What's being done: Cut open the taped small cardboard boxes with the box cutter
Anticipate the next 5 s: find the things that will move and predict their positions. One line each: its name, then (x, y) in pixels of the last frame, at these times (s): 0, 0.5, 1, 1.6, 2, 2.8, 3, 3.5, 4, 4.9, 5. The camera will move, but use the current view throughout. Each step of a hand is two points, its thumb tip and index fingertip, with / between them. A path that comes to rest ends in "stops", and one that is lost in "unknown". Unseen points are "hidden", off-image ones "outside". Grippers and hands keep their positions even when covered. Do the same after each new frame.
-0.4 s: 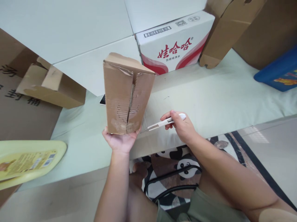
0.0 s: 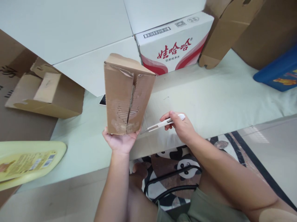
small brown taped cardboard box: (127, 97) (128, 97) (132, 97) (134, 97) (134, 97) (137, 97) (137, 97) (140, 98) (141, 98) (146, 100) (145, 99)
white box cutter: (164, 123) (164, 123) (161, 127) (157, 130) (158, 130) (158, 130) (158, 130) (157, 131) (156, 132) (153, 136) (153, 136)
left hand: (107, 124)/(120, 114) (107, 124)/(120, 113) (109, 123)/(121, 113) (110, 124)/(122, 113) (109, 123)/(122, 113) (112, 122)/(122, 113) (112, 122)/(122, 113) (114, 123)/(124, 114) (115, 123)/(125, 113) (119, 123)/(128, 114) (118, 123)/(127, 114)
right hand: (165, 109)/(161, 123) (165, 110)/(161, 124) (161, 113)/(158, 126) (155, 119)/(153, 131) (155, 119)/(153, 131) (154, 120)/(153, 132) (154, 120)/(153, 132) (153, 122)/(153, 132) (153, 123)/(152, 133) (149, 130)/(151, 137) (149, 130)/(151, 137)

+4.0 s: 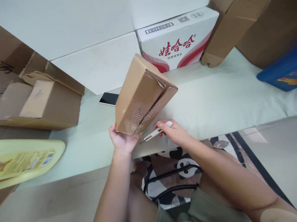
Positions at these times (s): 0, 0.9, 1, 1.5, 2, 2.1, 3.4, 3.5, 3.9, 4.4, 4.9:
small brown taped cardboard box: (142, 96) (147, 98) (146, 97) (141, 96) (138, 95) (137, 95) (137, 100) (136, 101) (138, 105) (140, 105) (138, 107)
white box cutter: (157, 131) (154, 135) (154, 135) (160, 130) (169, 128) (174, 123) (178, 129) (176, 130) stops
left hand: (115, 122)/(125, 112) (119, 122)/(128, 113) (118, 122)/(128, 112) (114, 121)/(125, 113) (113, 120)/(125, 113) (112, 120)/(125, 113) (114, 123)/(120, 113) (113, 123)/(118, 114) (111, 123)/(117, 115) (111, 124)/(118, 115) (107, 123)/(116, 118)
right hand: (155, 123)/(153, 132) (150, 129)/(152, 136) (150, 129)/(152, 136) (157, 121)/(156, 130) (175, 105)/(176, 120) (181, 101)/(182, 114) (172, 108)/(173, 97) (170, 109)/(169, 101) (167, 110)/(169, 115) (169, 107)/(169, 104) (165, 109)/(164, 105)

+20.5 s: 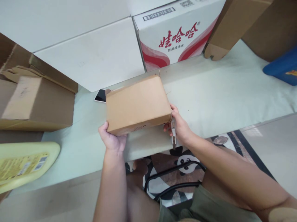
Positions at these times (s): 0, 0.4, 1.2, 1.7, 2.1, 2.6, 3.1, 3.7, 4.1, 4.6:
left hand: (105, 120)/(116, 119) (105, 120)/(115, 118) (105, 120)/(116, 119) (105, 120)/(117, 118) (105, 119)/(116, 119) (105, 120)/(116, 118) (105, 120)/(116, 118) (105, 120)/(117, 116) (107, 122)/(118, 116) (106, 129)/(111, 118)

